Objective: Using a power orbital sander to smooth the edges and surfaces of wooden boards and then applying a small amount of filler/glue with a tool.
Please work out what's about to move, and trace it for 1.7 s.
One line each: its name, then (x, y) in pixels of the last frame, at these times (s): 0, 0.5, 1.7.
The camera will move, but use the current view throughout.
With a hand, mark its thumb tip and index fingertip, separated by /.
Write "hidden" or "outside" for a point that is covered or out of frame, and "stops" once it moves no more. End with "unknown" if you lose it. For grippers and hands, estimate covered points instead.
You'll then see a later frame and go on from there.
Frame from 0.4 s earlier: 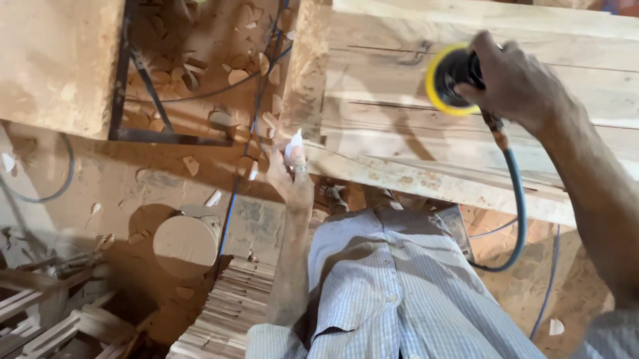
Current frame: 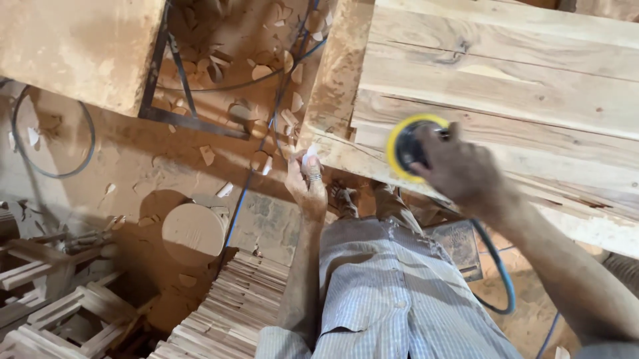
black and yellow orbital sander: (420, 148) (393, 97) (470, 80)
small white glue bottle: (309, 162) (321, 136) (359, 115)
left hand: (314, 156)/(312, 151) (329, 132)/(324, 130) (371, 112)/(357, 116)
right hand: (411, 165)/(429, 131) (392, 107)/(406, 69) (465, 90)/(500, 48)

